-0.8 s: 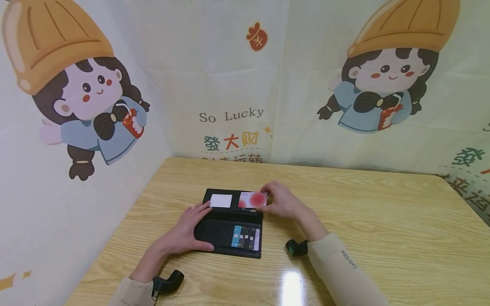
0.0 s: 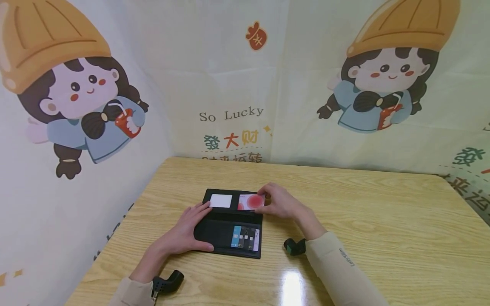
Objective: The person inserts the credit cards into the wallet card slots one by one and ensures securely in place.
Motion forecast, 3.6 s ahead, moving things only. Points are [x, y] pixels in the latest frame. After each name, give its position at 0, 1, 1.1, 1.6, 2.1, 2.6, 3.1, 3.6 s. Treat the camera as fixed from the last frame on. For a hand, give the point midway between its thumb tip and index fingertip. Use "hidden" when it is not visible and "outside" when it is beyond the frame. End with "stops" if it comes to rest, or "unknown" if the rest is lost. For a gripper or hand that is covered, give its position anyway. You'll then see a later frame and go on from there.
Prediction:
red and white credit card: [251, 202] [248, 203] [247, 203] [245, 202] [241, 200] stops
right hand: [256, 205] [256, 205] [255, 206] [247, 205] [242, 203] [240, 201] [243, 199] [270, 201]

